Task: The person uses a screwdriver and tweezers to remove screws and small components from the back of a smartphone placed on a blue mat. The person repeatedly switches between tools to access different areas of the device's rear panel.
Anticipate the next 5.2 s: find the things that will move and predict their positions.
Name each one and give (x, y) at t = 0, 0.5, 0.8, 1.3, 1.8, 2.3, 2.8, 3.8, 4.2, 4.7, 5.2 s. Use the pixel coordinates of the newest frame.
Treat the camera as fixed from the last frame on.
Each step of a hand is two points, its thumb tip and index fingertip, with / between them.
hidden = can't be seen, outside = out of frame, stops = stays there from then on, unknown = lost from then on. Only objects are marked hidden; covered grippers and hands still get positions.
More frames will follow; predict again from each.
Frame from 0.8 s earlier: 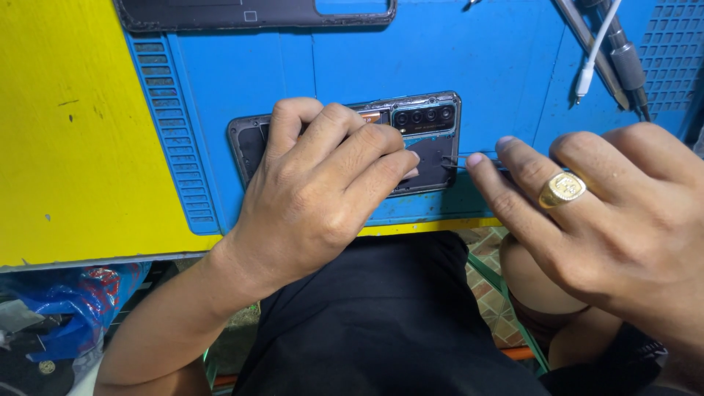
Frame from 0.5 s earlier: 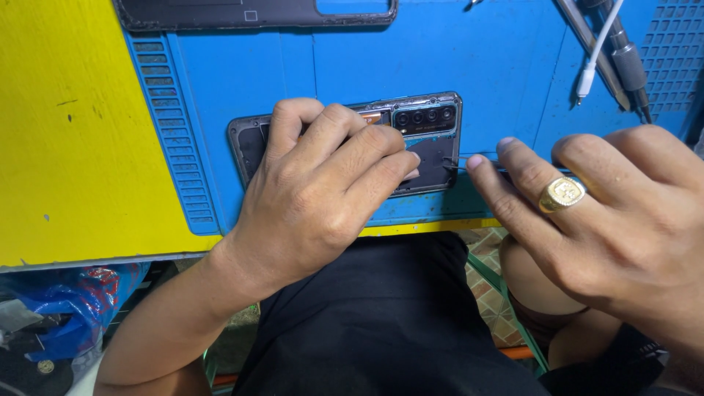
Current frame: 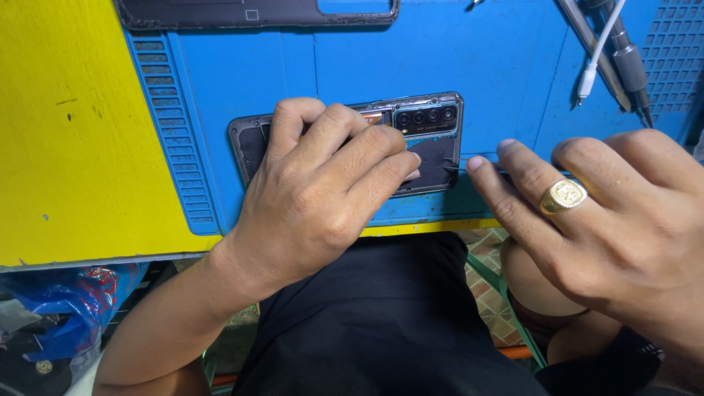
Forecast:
smartphone with exposed battery: (348, 151) (371, 159) (371, 159) (371, 159) (371, 167) (355, 159) (258, 59) (460, 165) (412, 188) (418, 184) (425, 201)
metal tweezers: (498, 167) (509, 166) (568, 58) (570, 76) (578, 81) (580, 95) (408, 170) (500, 267) (490, 253) (501, 265) (561, 238)
left hand: (412, 147)/(409, 156) (403, 137)/(387, 137) outside outside (363, 227)/(377, 130) (363, 220)/(330, 96) (196, 71)/(311, 84) (357, 198)/(352, 141) (279, 42)/(286, 83) outside (346, 85)/(317, 60)
right hand: (487, 177)/(475, 160) (506, 193)/(488, 160) (576, 72)/(575, 56) (583, 79)/(577, 73) (590, 82)/(592, 77) (579, 98)/(585, 65) (446, 82)/(338, 5) (444, 253)/(434, 201) (438, 249)/(415, 242) (467, 235)/(446, 255) (538, 250)/(533, 200)

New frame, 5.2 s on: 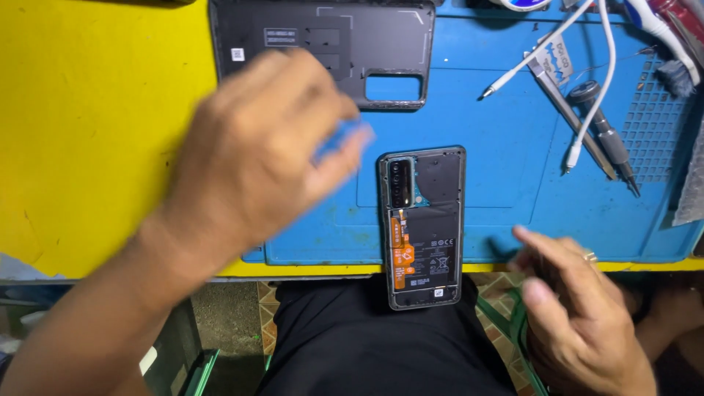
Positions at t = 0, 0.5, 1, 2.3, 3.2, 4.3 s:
smartphone with exposed battery: (422, 228) (440, 232) (442, 231) (436, 213) (431, 214) (416, 205)
metal tweezers: (544, 270) (500, 193) (458, 224) (452, 209) (449, 206) (433, 204)
left hand: (363, 135)/(343, 117) (393, 170)/(401, 190) (413, 214)/(425, 162) (408, 168)/(413, 151) (407, 191)/(433, 140) (387, 180)/(383, 175)
right hand: (525, 280)/(520, 235) (514, 206)/(505, 178) (478, 225)/(467, 206) (462, 203)/(458, 196) (459, 201)/(455, 194) (444, 198)/(436, 194)

